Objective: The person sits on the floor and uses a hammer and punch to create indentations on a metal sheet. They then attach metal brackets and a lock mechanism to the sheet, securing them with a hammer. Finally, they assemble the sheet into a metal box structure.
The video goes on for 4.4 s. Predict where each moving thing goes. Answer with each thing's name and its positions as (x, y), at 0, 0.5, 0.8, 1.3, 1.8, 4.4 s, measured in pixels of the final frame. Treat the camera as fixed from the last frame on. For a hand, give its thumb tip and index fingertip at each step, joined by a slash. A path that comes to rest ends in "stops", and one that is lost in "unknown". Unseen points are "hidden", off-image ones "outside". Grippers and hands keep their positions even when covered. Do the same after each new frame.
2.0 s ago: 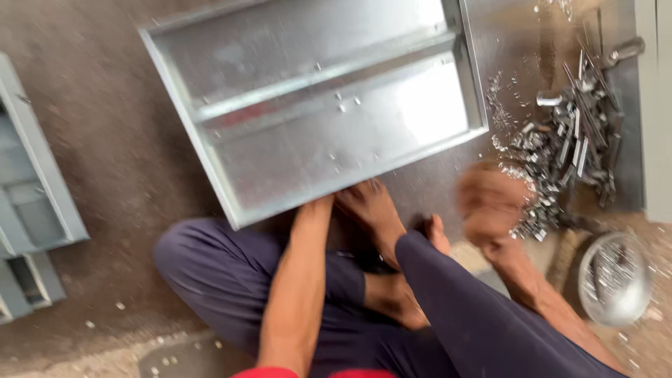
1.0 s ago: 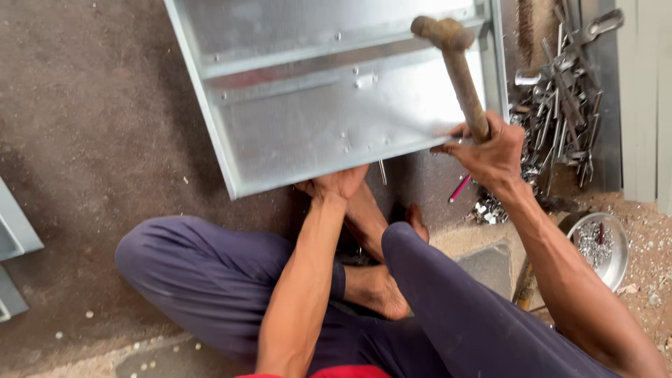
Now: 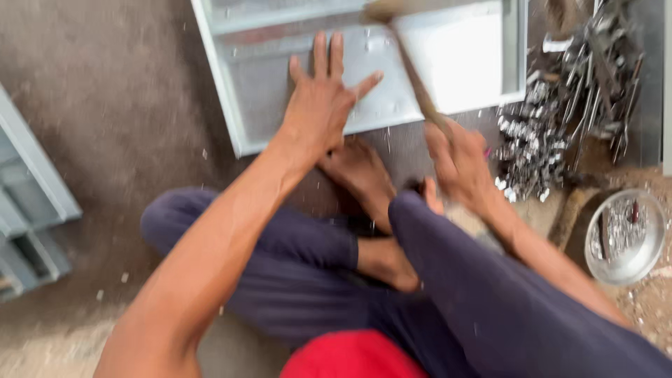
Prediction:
ribbed metal tray panel: (362, 31) (365, 4) (368, 4) hidden outside hidden
wooden-handled ball-peen hammer: (412, 73) (420, 109) (424, 129) (422, 105) stops
left hand: (336, 143)/(379, 74) (333, 137)/(375, 70) (334, 132)/(368, 71) outside outside (615, 137)/(647, 104)
right hand: (438, 129)/(439, 147) (484, 138)/(478, 149) (438, 187)/(445, 182) (361, 147)/(369, 139) (347, 157)/(342, 149) unknown

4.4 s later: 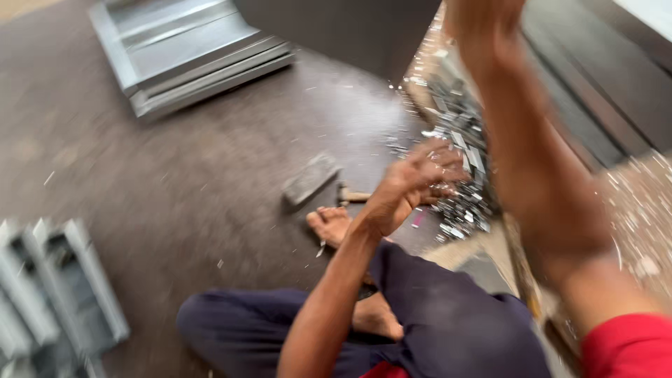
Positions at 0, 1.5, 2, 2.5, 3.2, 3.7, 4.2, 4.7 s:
wooden-handled ball-peen hammer: (355, 195) (355, 195) (355, 195) (355, 195) (396, 204) (438, 223) (447, 237) (449, 278)
flat metal sheet: (346, 29) (283, 177) stops
small metal guide bracket: hidden hidden hidden hidden (372, 214) (398, 199) (399, 195) (404, 208)
left hand: (421, 172)/(433, 154) (343, 227)/(335, 224) (437, 247)/(444, 241) (434, 243)/(432, 236) (365, 213)/(370, 206) (387, 206)/(397, 194) (396, 201)/(396, 196) (402, 215)/(407, 210)
right hand: (468, 14)/outside (448, 186)/(448, 176) (461, 245)/(464, 232) (486, 241)/(491, 234) (402, 206)/(405, 199) (441, 252)/(447, 236) (452, 267)/(456, 246) (461, 287)/(458, 278)

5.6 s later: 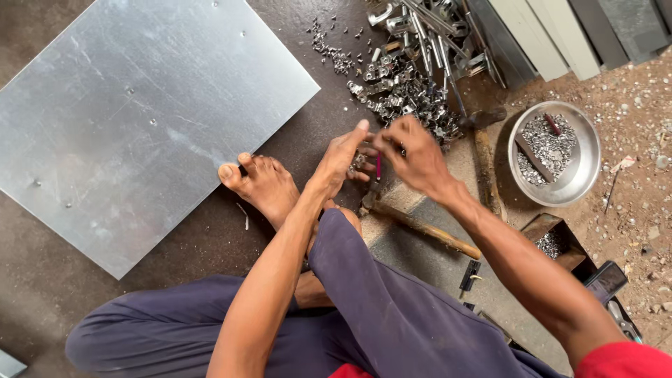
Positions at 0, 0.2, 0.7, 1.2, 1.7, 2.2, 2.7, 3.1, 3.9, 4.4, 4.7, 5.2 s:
sliding latch bolt with hasp: hidden hidden hidden (387, 41) (278, 81) (286, 91) (248, 127) (253, 195) (250, 205) (213, 115) (201, 144) (190, 162)
small metal guide bracket: (359, 162) (336, 163) (267, 168) (175, 175) (175, 175) (179, 162) (181, 151) (240, 213) (241, 225) (198, 94) (184, 128) (171, 159)
small metal guide bracket: hidden hidden hidden (175, 133) (175, 133) (175, 158) (174, 181) (174, 198) (215, 204) (194, 122) (194, 158) (207, 177)
small metal latch staple: hidden hidden hidden (125, 144) (125, 144) (125, 144) (125, 144) (125, 144) (125, 144) (194, 159) hidden hidden
left hand: (364, 133)/(370, 141) (375, 138)/(375, 130) (340, 126)/(333, 129) (160, 175)/(137, 159) (190, 160)/(168, 142) (193, 160)/(179, 146) (199, 155)/(187, 141) (172, 195)/(168, 183) (201, 181)/(195, 164) (210, 159)/(202, 145) (166, 217)/(153, 214) (203, 193)/(192, 183)
right hand: (388, 139)/(392, 138) (425, 34)/(433, 5) (428, 57)/(420, 18) (229, 170)/(247, 165) (305, 87)/(297, 114) (293, 123)/(288, 122) (262, 154)/(259, 160) (269, 180)/(271, 188) (264, 191)/(267, 200) (237, 138)/(229, 137) (222, 151)/(216, 142) (229, 165)/(201, 150)

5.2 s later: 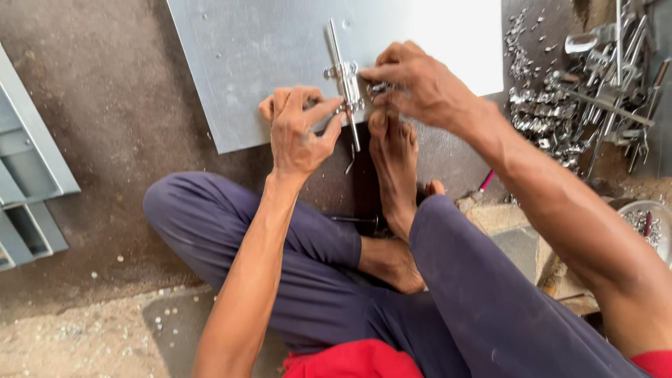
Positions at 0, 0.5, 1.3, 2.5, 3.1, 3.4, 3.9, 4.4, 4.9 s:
small metal guide bracket: (338, 71) (343, 70) (352, 69) (346, 37) stops
pink marker pen: (487, 181) (487, 181) (487, 181) (503, 136) (369, 106) (364, 106) (342, 108) (364, 29) (352, 28)
left hand: (341, 119)/(340, 105) (339, 119)/(343, 106) (348, 63)/(330, 51) (353, 100)/(345, 13) (359, 95)/(345, 21) (358, 93)/(346, 25) (357, 92)/(344, 26) (355, 94)/(344, 17) (346, 89)/(346, 17)
right hand: (379, 106)/(364, 78) (382, 103)/(368, 76) (387, 101)/(371, 80) (500, 141)/(499, 127) (381, 115)/(379, 100) (377, 114)/(374, 101) (352, 119)/(346, 105) (374, 29)/(371, 18) (362, 31)/(358, 23)

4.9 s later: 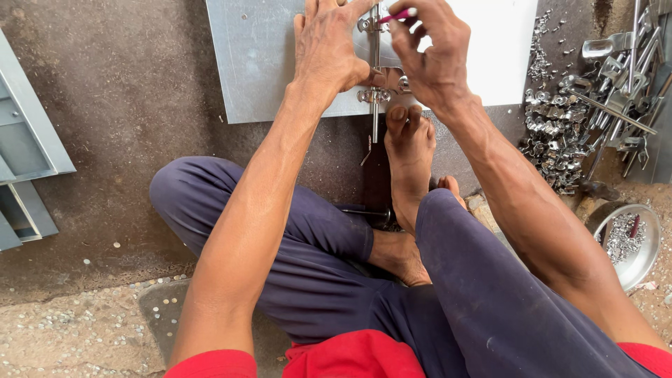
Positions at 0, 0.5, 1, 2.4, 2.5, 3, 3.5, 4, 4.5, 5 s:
wooden-handled ball-peen hammer: (492, 222) (492, 222) (492, 222) (492, 222) (492, 222) (492, 222) (492, 222) (492, 222) (492, 222) (513, 228)
flat metal sheet: (370, 42) (370, 42) (370, 42) (370, 42) (370, 42) (370, 42) (370, 42) (282, 66) (423, 61) (427, 64)
sliding latch bolt with hasp: (381, 79) (382, 79) (387, 78) (374, 18) (373, 17) (392, 19) (358, 148) (300, 164) stops
small metal guide bracket: (373, 25) (373, 26) (378, 25) (370, 24) (370, 23) (387, 31) (366, 141) (370, 148) stops
small metal guide bracket: (374, 96) (374, 96) (374, 96) hidden hidden hidden (315, 122) (316, 151) stops
small metal latch staple: hidden hidden hidden (408, 84) (407, 84) (407, 87) (495, 116) (501, 110) hidden hidden
pink marker pen: (396, 16) (400, 25) (445, 86) (428, 80) (425, 80) (475, 138) (467, 124) stops
left hand: (366, 79)/(375, 1) (365, 79)/(373, 2) (378, 83)/outside (400, 98)/(403, 78) (401, 96)/(404, 76) (368, 66)/(378, 7) (357, 157)/(354, 127) (307, 58)/(316, 64) (324, 113)/(333, 106) (351, 200)/(351, 195)
right hand: (395, 19)/(392, 10) (400, 26)/(399, 11) (444, 75)/(429, 81) (425, 85)/(426, 74) (419, 83)/(420, 72) (479, 151)/(485, 137) (488, 117)/(495, 115) (534, 119)/(534, 128) (523, 90)/(523, 103) (476, 235)/(491, 224)

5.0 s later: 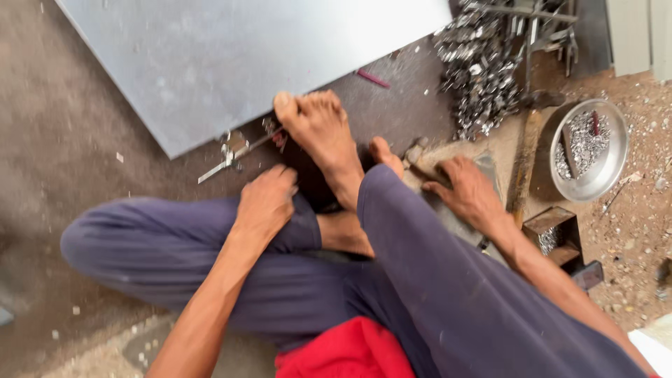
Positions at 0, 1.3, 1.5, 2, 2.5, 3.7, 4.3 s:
wooden-handled ball-peen hammer: (433, 170) (336, 117) (373, 137) (420, 95) (382, 113) (535, 5) (461, 35)
steel punch: hidden (276, 55) (278, 58) (302, 47) (307, 57) (322, 20) (325, 31)
left hand: (292, 191)/(290, 187) (282, 67)/(282, 52) (282, 67)/(280, 49) (308, 62)/(304, 45) (304, 61)/(306, 47) (324, 41)/(320, 28) (326, 40)/(327, 26)
right hand: (427, 186)/(440, 169) (402, 155)/(399, 122) (410, 153)/(416, 144) (442, 155)/(433, 135) (405, 162)/(403, 133) (451, 131)/(450, 116) (425, 146)/(429, 118)

